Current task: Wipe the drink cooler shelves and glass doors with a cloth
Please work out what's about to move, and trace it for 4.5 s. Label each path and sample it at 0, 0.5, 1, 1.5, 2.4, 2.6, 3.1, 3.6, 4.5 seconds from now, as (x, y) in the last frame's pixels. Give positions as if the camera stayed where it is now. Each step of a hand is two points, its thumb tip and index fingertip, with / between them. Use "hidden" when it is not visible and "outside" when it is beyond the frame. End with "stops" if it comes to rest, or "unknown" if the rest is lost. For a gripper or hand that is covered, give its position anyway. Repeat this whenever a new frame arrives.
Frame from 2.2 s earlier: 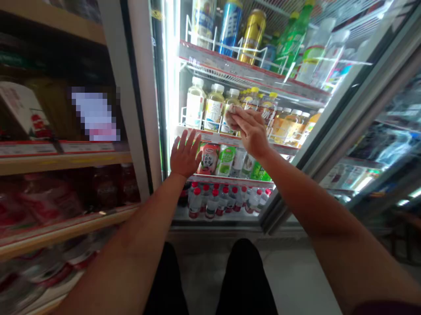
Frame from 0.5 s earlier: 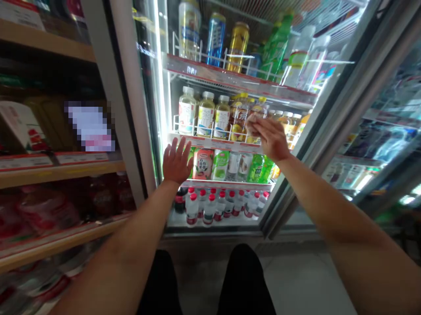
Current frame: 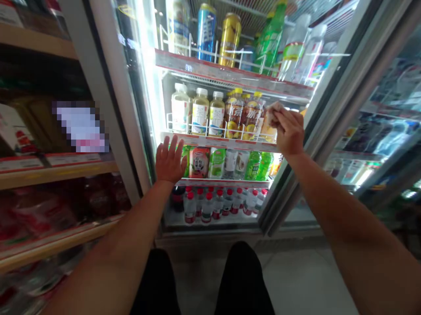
small crumpled beige cloth: (274, 114) (278, 134) (276, 162) (281, 157) (269, 151) (263, 150) (238, 154) (219, 155) (199, 162)
left hand: (187, 157)/(183, 141) (186, 157)/(182, 140) (186, 157)/(182, 139) (188, 157)/(182, 139) (186, 157)/(183, 140) (186, 157)/(183, 140) (186, 157)/(184, 141) (186, 157)/(184, 141) (208, 185)/(209, 169)
right hand: (277, 122)/(271, 111) (282, 141)/(277, 131) (280, 167)/(274, 158) (284, 162)/(282, 150) (270, 157)/(269, 146) (265, 158)/(265, 146) (242, 158)/(236, 149) (224, 163)/(216, 154) (204, 171)/(202, 152)

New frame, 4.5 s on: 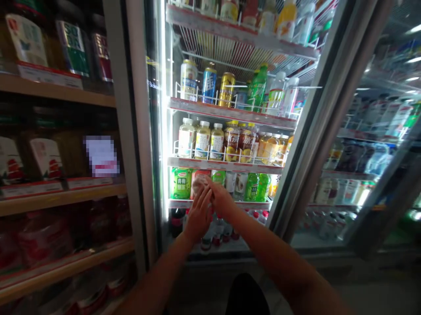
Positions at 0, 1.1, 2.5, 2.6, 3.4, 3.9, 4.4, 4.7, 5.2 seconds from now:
small crumpled beige cloth: (202, 185) (220, 190) (211, 184) (213, 186) (222, 187) (228, 190) (225, 181) (228, 179) (237, 180)
left hand: (210, 206)/(211, 191) (219, 203)/(230, 191) (209, 197)/(219, 184) (210, 198)/(221, 187) (219, 196)/(231, 187) (224, 200)/(237, 191) (220, 193)/(233, 184) (222, 190)/(235, 181) (230, 190)/(244, 183)
right hand: (207, 192)/(204, 175) (249, 190)/(249, 179) stops

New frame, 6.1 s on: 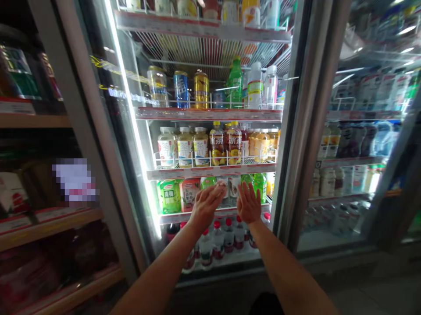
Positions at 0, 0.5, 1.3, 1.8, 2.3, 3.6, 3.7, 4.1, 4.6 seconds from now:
small crumpled beige cloth: (220, 188) (222, 185) (222, 187) (219, 183) (230, 193) (224, 193) (216, 184) (217, 187) (216, 194)
left hand: (217, 200)/(227, 191) (216, 198)/(227, 188) (216, 199)/(228, 191) (217, 195)/(227, 185) (222, 201)/(235, 192) (217, 204)/(229, 195) (212, 198)/(224, 187) (212, 201)/(224, 191) (210, 206)/(223, 194)

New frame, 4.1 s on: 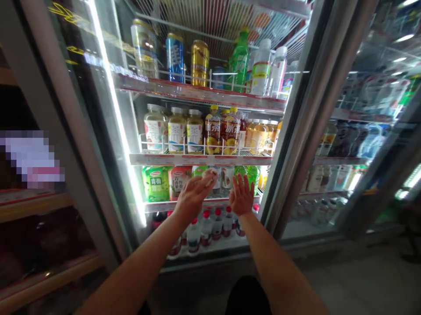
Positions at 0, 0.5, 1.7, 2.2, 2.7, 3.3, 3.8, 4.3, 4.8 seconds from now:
small crumpled beige cloth: (210, 178) (208, 185) (211, 191) (216, 187) (215, 181) (221, 187) (221, 196) (249, 194) (246, 187)
left hand: (203, 192)/(217, 182) (201, 197)/(216, 186) (200, 201)/(217, 192) (208, 198)/(223, 189) (207, 195)/(222, 185) (214, 199)/(228, 188) (218, 212)/(221, 193) (173, 193)/(169, 178) (173, 193)/(171, 179)
right hand: (233, 190)/(233, 177) (232, 190)/(233, 176) (232, 190)/(234, 177) (233, 190)/(234, 177) (232, 190)/(234, 176) (232, 192)/(233, 178) (218, 200)/(224, 186) (247, 197)/(251, 183) (247, 193)/(246, 181)

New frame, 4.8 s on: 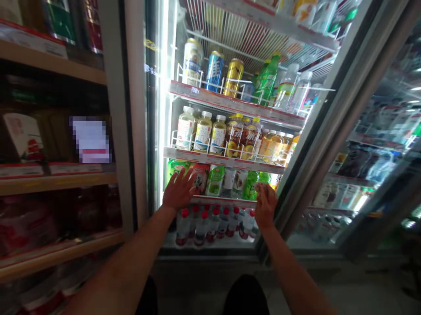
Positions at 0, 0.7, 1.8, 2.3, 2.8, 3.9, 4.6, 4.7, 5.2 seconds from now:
small crumpled beige cloth: (261, 190) (256, 192) (252, 189) (242, 193) (234, 199) (228, 192) (226, 184) (221, 187) (212, 193)
right hand: (261, 196)/(262, 185) (258, 195)/(258, 185) (250, 195)/(248, 186) (245, 197)/(241, 188) (239, 200)/(234, 192) (232, 199)/(225, 189) (229, 195)/(224, 184) (226, 196)/(220, 185) (218, 195)/(210, 184)

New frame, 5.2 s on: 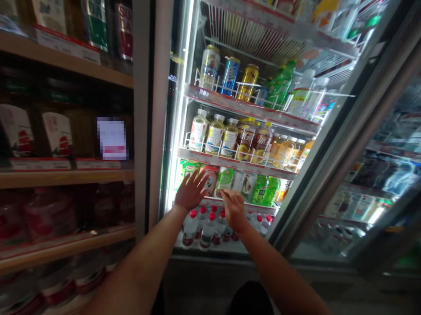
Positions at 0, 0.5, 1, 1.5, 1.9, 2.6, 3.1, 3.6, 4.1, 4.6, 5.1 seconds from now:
small crumpled beige cloth: (224, 194) (230, 178) (267, 119) (263, 122) (263, 122) (251, 134) (242, 143) (248, 139) (253, 138) (247, 143) (239, 151)
left hand: (206, 188)/(209, 174) (207, 188)/(209, 175) (206, 188)/(209, 174) (207, 161)/(209, 144) (216, 138)/(218, 119) stops
right hand: (229, 197)/(222, 186) (236, 184)/(228, 173) (269, 128)/(266, 115) (265, 134)/(264, 118) (264, 135)/(264, 118) (255, 144)/(253, 130) (247, 152)/(242, 138) (254, 149)/(251, 134) (254, 150)/(250, 136) (248, 155)/(244, 142) (244, 159)/(237, 147)

